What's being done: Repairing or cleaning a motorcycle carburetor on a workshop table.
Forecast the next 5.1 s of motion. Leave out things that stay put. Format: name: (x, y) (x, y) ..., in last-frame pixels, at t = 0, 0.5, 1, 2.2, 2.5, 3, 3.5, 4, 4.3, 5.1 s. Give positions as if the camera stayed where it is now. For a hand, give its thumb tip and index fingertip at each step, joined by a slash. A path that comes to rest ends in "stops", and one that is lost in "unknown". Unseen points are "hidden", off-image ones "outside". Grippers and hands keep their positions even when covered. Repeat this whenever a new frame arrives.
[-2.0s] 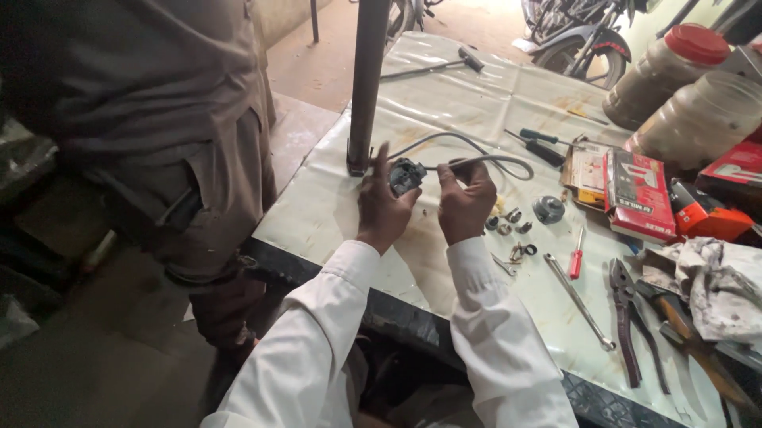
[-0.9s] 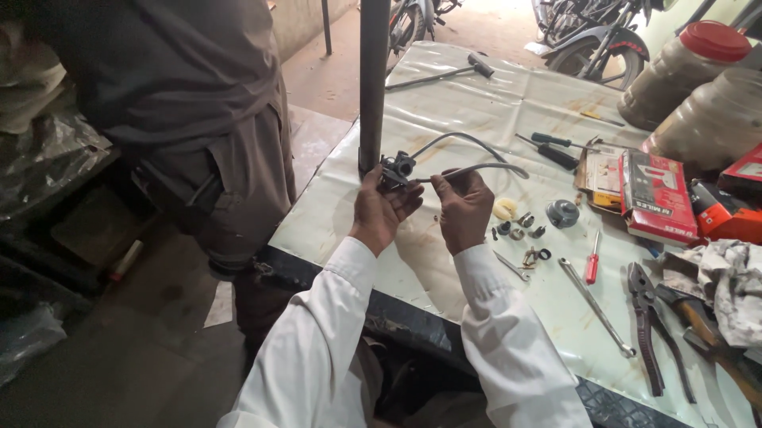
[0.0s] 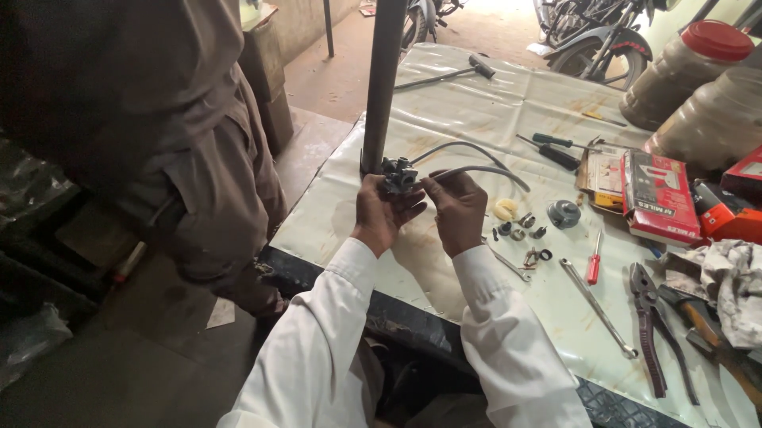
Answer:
grey rubber air hose: (486, 168) (484, 168) (482, 170) (474, 164) (477, 166) (479, 165) (476, 174) (483, 186) stops
left hand: (381, 175)/(408, 175) (365, 167)/(399, 175) (372, 169)/(402, 176) (372, 168)/(393, 169) (372, 167)/(390, 172) (374, 165)/(392, 172) (375, 164)/(392, 171) (381, 162)/(398, 169) (376, 166)/(401, 170) (375, 165)/(396, 169)

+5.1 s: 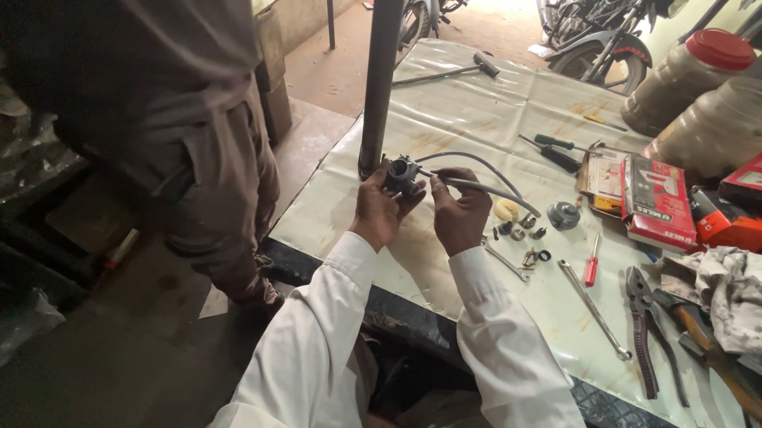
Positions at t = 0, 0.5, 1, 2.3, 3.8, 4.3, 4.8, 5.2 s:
dark metal carburetor body: (402, 176) (402, 177) (400, 178) (417, 181) (422, 191) stops
grey rubber air hose: (493, 190) (493, 191) (491, 187) (503, 173) (500, 176) (497, 176) stops
left hand: (383, 160)/(404, 165) (383, 160)/(405, 164) (381, 157)/(405, 166) (429, 196)/(411, 153) (431, 206)/(416, 171) stops
right hand: (435, 179)/(438, 175) (434, 178)/(438, 173) (436, 177)/(441, 173) (456, 167)/(462, 167) (450, 174)/(455, 175) (449, 175)/(453, 176) (438, 179)/(442, 178) (438, 178)/(442, 179)

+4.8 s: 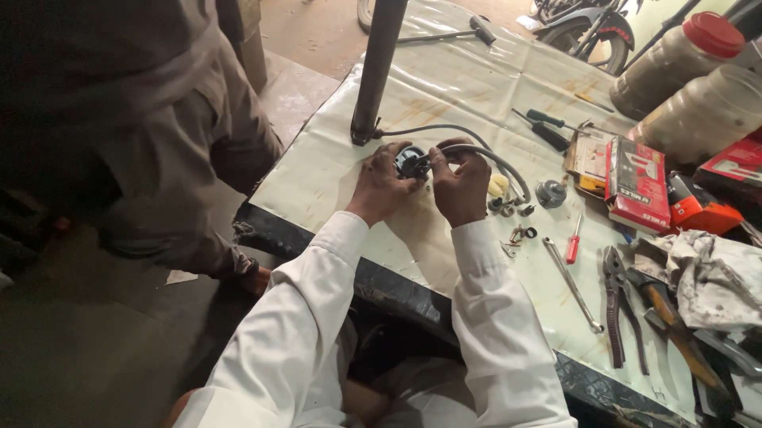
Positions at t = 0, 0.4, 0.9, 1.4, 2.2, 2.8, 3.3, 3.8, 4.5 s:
right hand: (434, 150)/(438, 149) (434, 149)/(438, 149) (431, 146)/(436, 147) (448, 144)/(448, 145) (448, 144)/(448, 145) (442, 146)/(443, 147) (435, 148)/(439, 149) stops

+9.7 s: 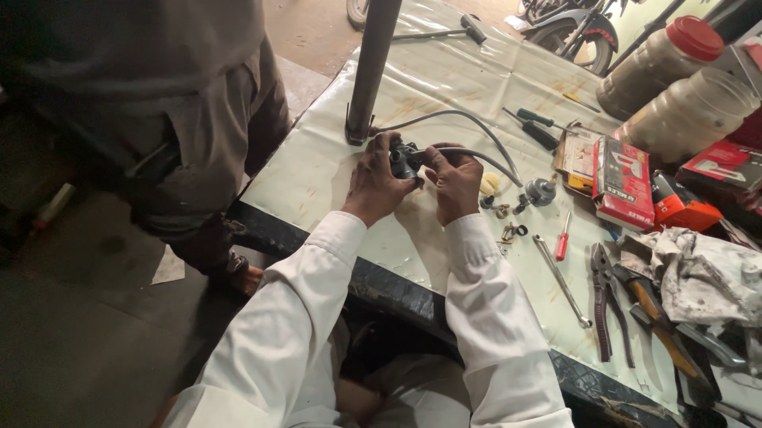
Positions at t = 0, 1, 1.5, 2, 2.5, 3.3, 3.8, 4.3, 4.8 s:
dark metal carburetor body: (405, 159) (404, 158) (404, 158) (400, 158) (400, 156) (401, 160) (394, 145) stops
left hand: (420, 180)/(396, 135) (418, 181)/(392, 130) (418, 180)/(394, 135) (406, 174)/(396, 136) (403, 174)/(397, 131) (414, 183)/(398, 132) (411, 162)/(381, 124) (390, 126)/(389, 129) (393, 126)/(389, 132)
right hand: (431, 149)/(432, 147) (431, 148)/(433, 148) (431, 148)/(433, 148) (432, 149)/(434, 147) (416, 149)/(420, 147) (419, 151)/(422, 148) (436, 141)/(439, 138) stops

